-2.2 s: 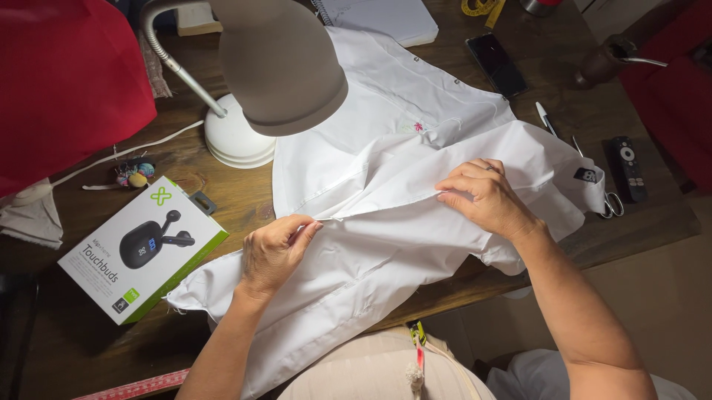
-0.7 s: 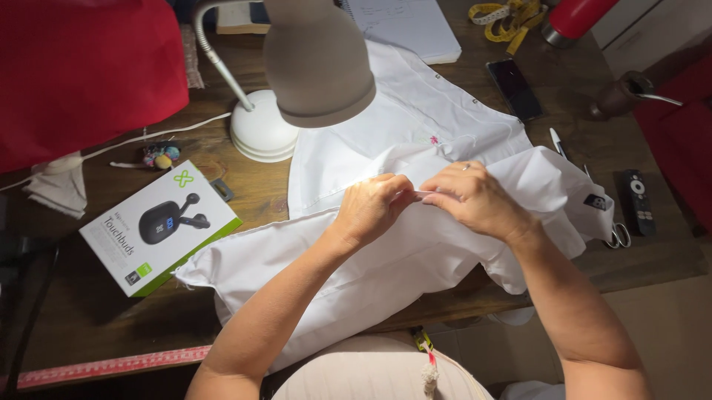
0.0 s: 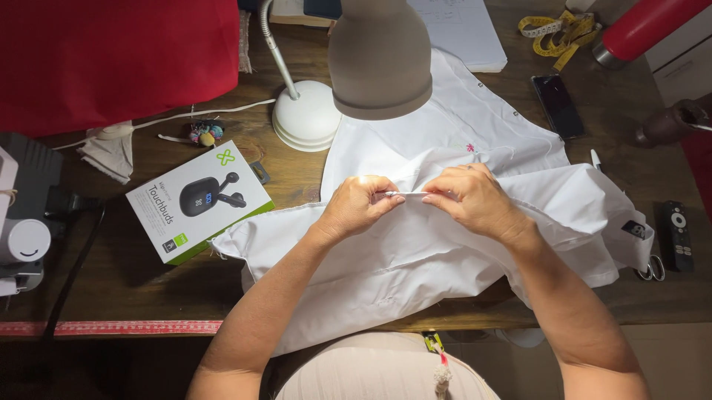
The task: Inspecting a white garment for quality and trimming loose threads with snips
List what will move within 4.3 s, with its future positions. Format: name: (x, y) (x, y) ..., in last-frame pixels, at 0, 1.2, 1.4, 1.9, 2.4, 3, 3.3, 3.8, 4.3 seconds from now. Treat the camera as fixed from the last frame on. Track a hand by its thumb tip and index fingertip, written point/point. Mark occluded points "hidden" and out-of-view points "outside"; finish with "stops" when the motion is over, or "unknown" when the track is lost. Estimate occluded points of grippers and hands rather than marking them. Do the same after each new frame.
white garment: (428, 222) (442, 215) (437, 212) (414, 203) (428, 204) (431, 206) (434, 207) (433, 208) (442, 219)
left hand: (398, 200)/(397, 199) (318, 214)/(316, 216) (277, 225)/(272, 228) (232, 230)/(229, 231) (231, 206)/(234, 206) (238, 183)/(240, 184) (238, 182)/(240, 185) (235, 188)/(238, 185) (257, 288)/(224, 262)
right hand: (427, 199)/(424, 196) (413, 194)/(413, 197) (415, 192)/(412, 194) (420, 188)/(422, 195) (419, 187)/(424, 196) (422, 186)/(424, 194) (423, 186)/(426, 195) (425, 191)/(427, 196) (481, 267)/(484, 257)

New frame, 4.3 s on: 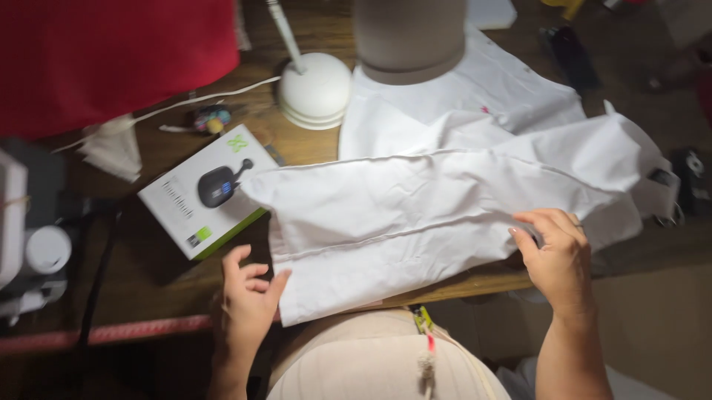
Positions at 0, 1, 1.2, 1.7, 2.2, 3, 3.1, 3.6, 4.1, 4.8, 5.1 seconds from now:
white garment: (467, 183) (432, 177) (429, 179) (416, 182) (424, 177) stops
green thread snips: (422, 319) (407, 308) (333, 286) (305, 277) (306, 273) (305, 277) (306, 274) (307, 276) (307, 274) (299, 283) (305, 280)
left hand: (287, 272)/(250, 250) (281, 266)/(263, 237) (279, 268)/(288, 258) (286, 279)/(291, 273) (304, 273)/(303, 291) (315, 271)/(311, 287) (315, 272)/(313, 287) (303, 273)/(303, 302) (299, 269)/(305, 292) (312, 289)/(316, 279) (298, 282)/(304, 299)
right hand: (512, 228)/(515, 218) (433, 334)/(444, 326) (366, 300)/(350, 261) (330, 278)/(329, 290) (329, 276)/(326, 288) (329, 279)/(326, 290) (330, 276)/(327, 287) (330, 279)/(331, 291) (330, 276)/(331, 287) (324, 283)/(331, 292) (331, 278)/(337, 287)

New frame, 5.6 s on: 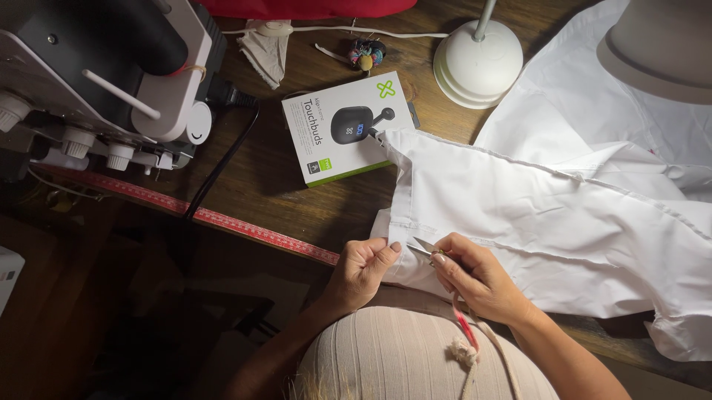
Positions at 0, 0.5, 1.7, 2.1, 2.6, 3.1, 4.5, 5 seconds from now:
white garment: (562, 200) (564, 202) (580, 200) (654, 209) (666, 200) (658, 207) (672, 199) (663, 203)
green thread snips: (431, 251) (430, 252) (468, 242) (557, 237) (532, 216) (531, 221) (513, 237) (513, 233)
left hand: (395, 245)/(381, 276) (398, 242)/(385, 273) (449, 236)/(435, 247) (551, 204)/(540, 221) (518, 187)/(513, 214) (510, 201)/(501, 227) (526, 236)/(528, 234) (518, 235)/(505, 241)
right hand: (440, 260)/(431, 268) (438, 260)/(431, 267) (476, 246)/(464, 250) (564, 239)/(549, 237) (543, 215)/(534, 221) (543, 220)/(534, 228) (532, 240)/(528, 246) (530, 236)/(522, 245)

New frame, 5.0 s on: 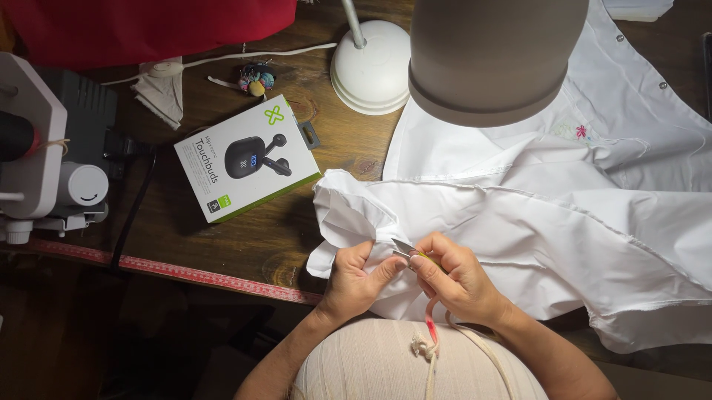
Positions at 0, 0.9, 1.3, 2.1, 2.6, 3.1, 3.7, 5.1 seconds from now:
white garment: (545, 211) (544, 213) (537, 210) (574, 208) (564, 203) (551, 207) (552, 200) (552, 199)
green thread snips: (412, 252) (409, 255) (411, 264) (467, 282) (460, 277) (445, 245) (414, 221) (407, 223)
left hand: (404, 260)/(395, 266) (403, 264)/(400, 269) (407, 278)/(407, 279) (402, 226)/(397, 217) (390, 218)/(372, 183) (383, 210)/(394, 205) (379, 208)/(396, 210) (403, 240)/(399, 240)
right hand: (416, 260)/(412, 269) (414, 260)/(413, 268) (420, 265)/(417, 273) (509, 183)/(518, 159) (450, 290)/(473, 279) (453, 253)/(443, 251) (417, 230)/(413, 235) (408, 225)/(405, 234)

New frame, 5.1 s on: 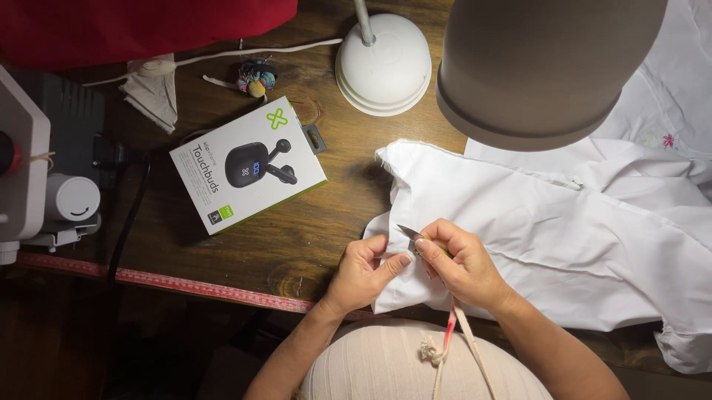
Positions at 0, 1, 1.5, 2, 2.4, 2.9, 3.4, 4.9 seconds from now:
white garment: (573, 217) (579, 221) (580, 223) (581, 224) (583, 225) (585, 224) (585, 225) (576, 228)
green thread snips: (419, 240) (420, 241) (414, 247) (419, 241) (418, 240) (418, 237) (431, 237) (436, 360)
left hand: (415, 256)/(410, 256) (408, 254)/(407, 253) (408, 251)/(408, 253) (412, 259)/(412, 239) (417, 257)/(415, 245) (417, 254)/(416, 244) (419, 262)/(417, 241) (375, 267)/(366, 252)
right hand: (419, 239)/(415, 249) (423, 243)/(422, 255) (416, 249)/(415, 260) (422, 243)/(422, 256) (420, 242)/(420, 254) (423, 242)/(422, 252) (432, 236)/(428, 246) (408, 258)/(411, 223)

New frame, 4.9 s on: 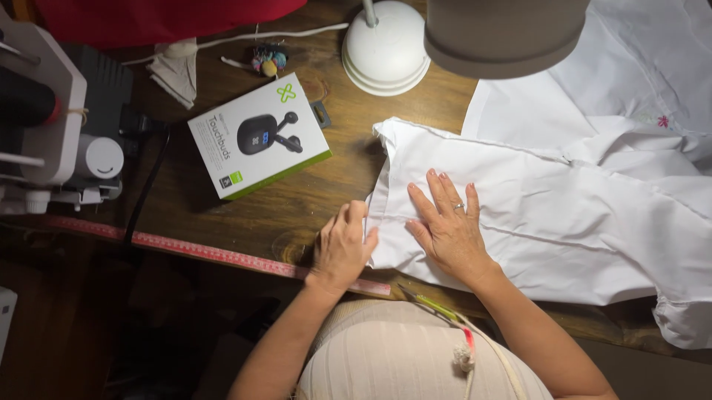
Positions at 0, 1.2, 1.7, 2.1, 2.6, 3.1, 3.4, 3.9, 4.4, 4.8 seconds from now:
white garment: (567, 189) (564, 195) (565, 196) (567, 192) (563, 192) (571, 186) (602, 159) (562, 199) (562, 201) (551, 214)
left hand: (376, 235)/(368, 217) (388, 223)/(352, 184) (379, 215)/(378, 219) (365, 212)/(372, 218) (376, 194)/(361, 185) (382, 141)/(368, 165) (346, 112)/(357, 92) (377, 225)/(357, 208) (392, 216)/(375, 170) (360, 244)/(354, 242)
right hand: (408, 224)/(411, 189) (388, 209)/(396, 210) (390, 207)/(395, 208) (395, 208)/(397, 213) (372, 252)/(366, 252) (626, 230)/(635, 206) outside (609, 262)/(615, 246) (534, 231)/(543, 210) (379, 276)/(379, 256)

